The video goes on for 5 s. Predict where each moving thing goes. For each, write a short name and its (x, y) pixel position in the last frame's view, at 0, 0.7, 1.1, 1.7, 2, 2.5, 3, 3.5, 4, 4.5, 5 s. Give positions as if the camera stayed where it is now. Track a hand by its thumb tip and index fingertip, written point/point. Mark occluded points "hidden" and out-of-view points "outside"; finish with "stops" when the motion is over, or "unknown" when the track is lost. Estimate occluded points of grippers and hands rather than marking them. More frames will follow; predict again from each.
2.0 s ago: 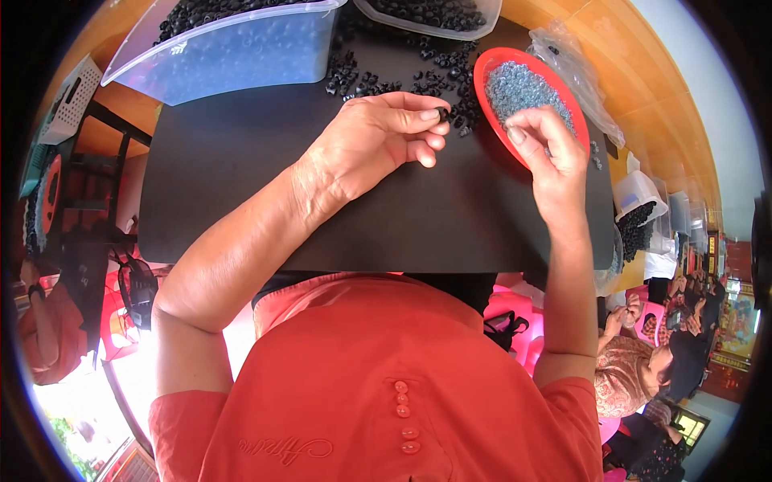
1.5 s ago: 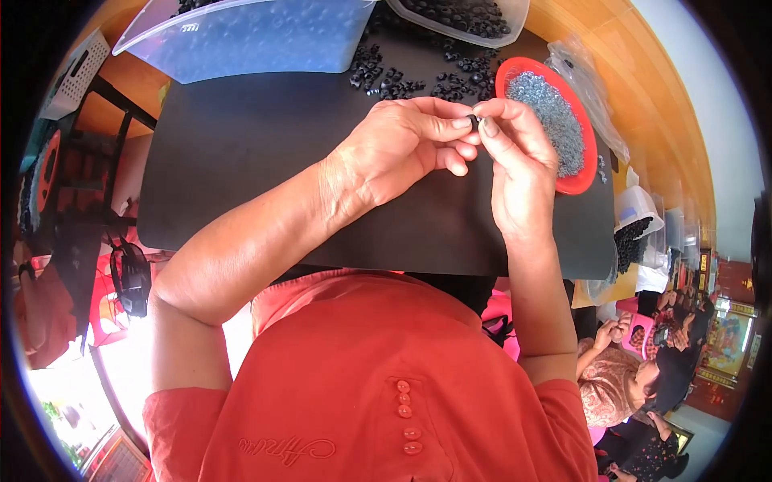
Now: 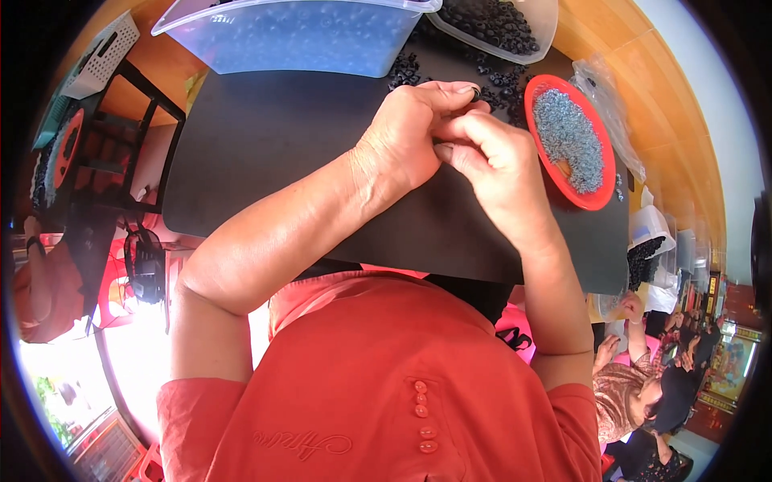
small black plastic cap: (475, 93) (491, 103) (497, 109) (498, 110) (495, 113) (492, 112) (490, 117) (492, 126) (492, 117) (486, 115) (499, 123)
left hand: (459, 85)/(470, 90) (480, 99)/(484, 101) (482, 104)/(488, 103) (488, 107)/(490, 106) (485, 108)/(489, 109) (475, 109)/(483, 109) (472, 107)/(486, 113) (474, 113)/(484, 117) (482, 114)/(486, 113) (474, 110)/(480, 111) (469, 98)/(483, 118)
right hand: (454, 146)/(446, 133) (517, 105)/(505, 90) (513, 106)/(506, 91) (508, 110)/(508, 95) (509, 109)/(507, 96) (499, 117)/(503, 105) (491, 127)/(502, 106) (487, 135)/(499, 116) (487, 126)/(499, 103) (482, 128)/(491, 98) (492, 123)/(509, 109)

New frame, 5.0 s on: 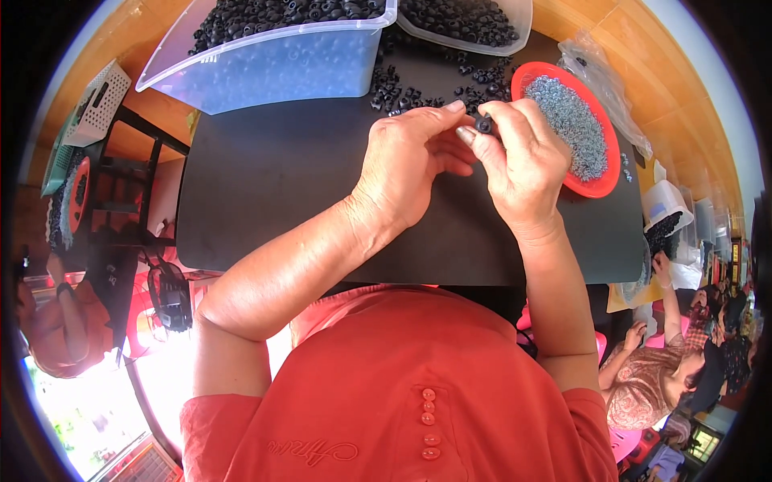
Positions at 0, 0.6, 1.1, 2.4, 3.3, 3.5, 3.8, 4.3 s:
small black plastic cap: (484, 124) (486, 125) (474, 109) (487, 124) (481, 120) (476, 119) (478, 122) (485, 122)
left hand: (449, 104)/(468, 121) (465, 115)/(479, 121) (463, 104)/(470, 110) (476, 119)/(481, 122) (466, 113)/(476, 115) stops
right hand: (477, 124)/(490, 108) (480, 129)/(489, 112) (479, 114)/(479, 100) (494, 111)/(494, 109) (494, 112)/(489, 105) (491, 114)/(486, 106) (489, 117)/(489, 111) (481, 131)/(489, 111)

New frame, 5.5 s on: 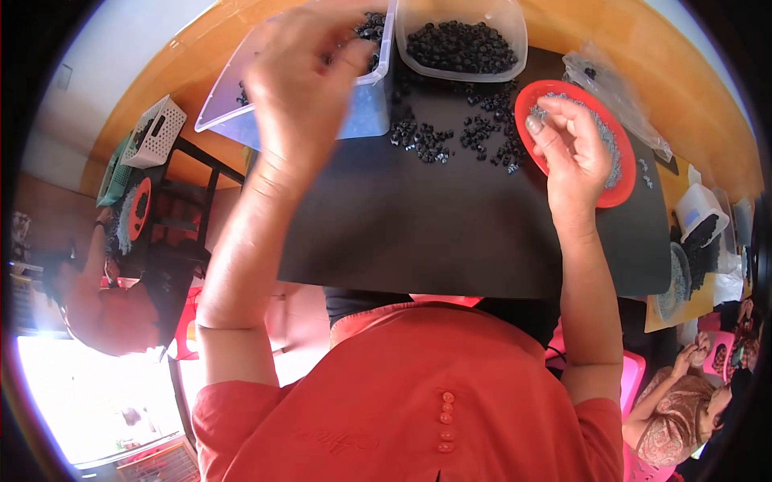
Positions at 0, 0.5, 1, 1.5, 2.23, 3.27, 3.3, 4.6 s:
small black plastic cap: hidden hidden hidden (423, 140) (449, 182) (463, 172) (463, 172) (501, 284)
left hand: (365, 47)/(360, 34) (408, 146)/(417, 136) (408, 144)/(416, 131) (417, 146)/(420, 135) (441, 167)/(455, 174) (452, 171)/(459, 171) (451, 170)/(460, 169) (494, 282)/(507, 278)
right hand: (531, 120)/(539, 103) (517, 128)/(525, 112) (505, 138)/(512, 124) (505, 138)/(511, 126) (467, 174)/(461, 164) (467, 180)/(460, 160) (467, 179)/(459, 159) (461, 156)/(451, 148)

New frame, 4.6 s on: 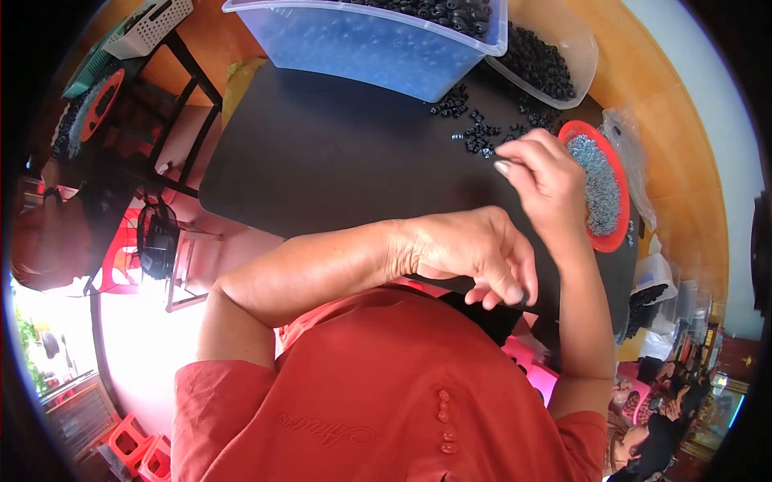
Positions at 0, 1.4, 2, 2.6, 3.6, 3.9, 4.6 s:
small black plastic cap: (523, 298) (543, 157) (543, 231) (541, 235) (493, 115) (496, 117) (520, 146)
left hand: (521, 296)/(527, 293) (531, 149)/(544, 154) (538, 223)/(543, 225) (539, 235)/(540, 235) (482, 110)/(495, 115) (484, 109)/(497, 115) (512, 141)/(518, 139)
right hand: (510, 162)/(508, 151) (560, 158)/(555, 151) (535, 145)/(536, 139) (480, 117)/(485, 111) (470, 183)/(472, 176) (471, 189)/(469, 179) (538, 144)/(534, 127)

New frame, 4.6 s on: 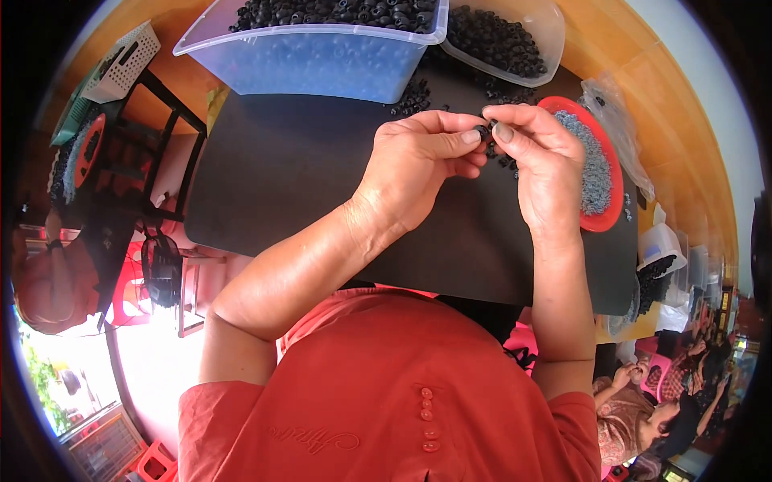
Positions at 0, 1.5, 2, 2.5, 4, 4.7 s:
small black plastic cap: (481, 133) (482, 139) (479, 135) (478, 144) (485, 149) (495, 146)
left hand: (471, 129)/(479, 126) (473, 135)/(481, 131) (465, 133)/(474, 131) (460, 133)/(473, 137) (465, 129)/(477, 143) (476, 135)/(480, 143)
right hand: (500, 127)/(494, 109) (498, 131)/(493, 120) (486, 141)/(484, 122) (477, 154)/(486, 132) (476, 152)/(490, 137) (480, 142)/(492, 132)

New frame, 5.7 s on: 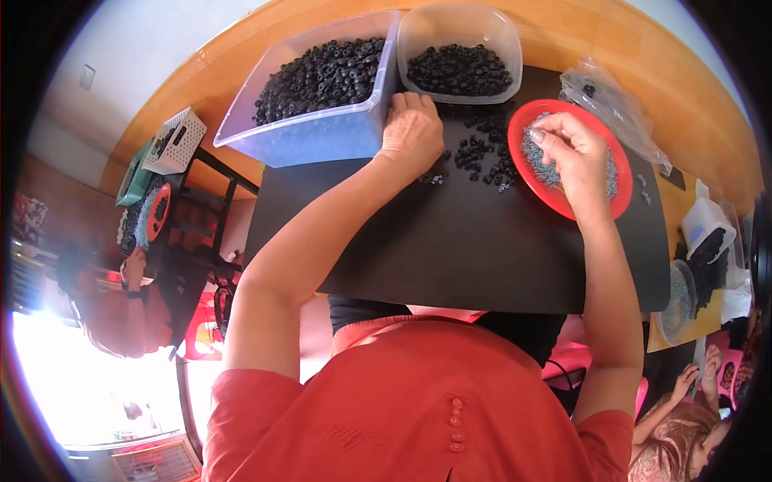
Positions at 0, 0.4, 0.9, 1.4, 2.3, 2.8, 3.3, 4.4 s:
small black plastic cap: hidden hidden hidden hidden (489, 169) (493, 168) (491, 161) (519, 156)
left hand: (430, 130)/(425, 112) (423, 130)/(428, 118) (489, 137)/(489, 130) (490, 136)/(487, 124) (483, 182)/(481, 168) (482, 176)/(482, 167) (482, 164)/(485, 167) (488, 178)/(493, 168)
right hand: (535, 131)/(535, 131) (542, 140)/(544, 137) (538, 141)/(543, 139) (537, 137)/(541, 137) (496, 157)/(492, 177) (498, 161)/(496, 173) (497, 163)/(492, 151) (524, 148)/(516, 134)

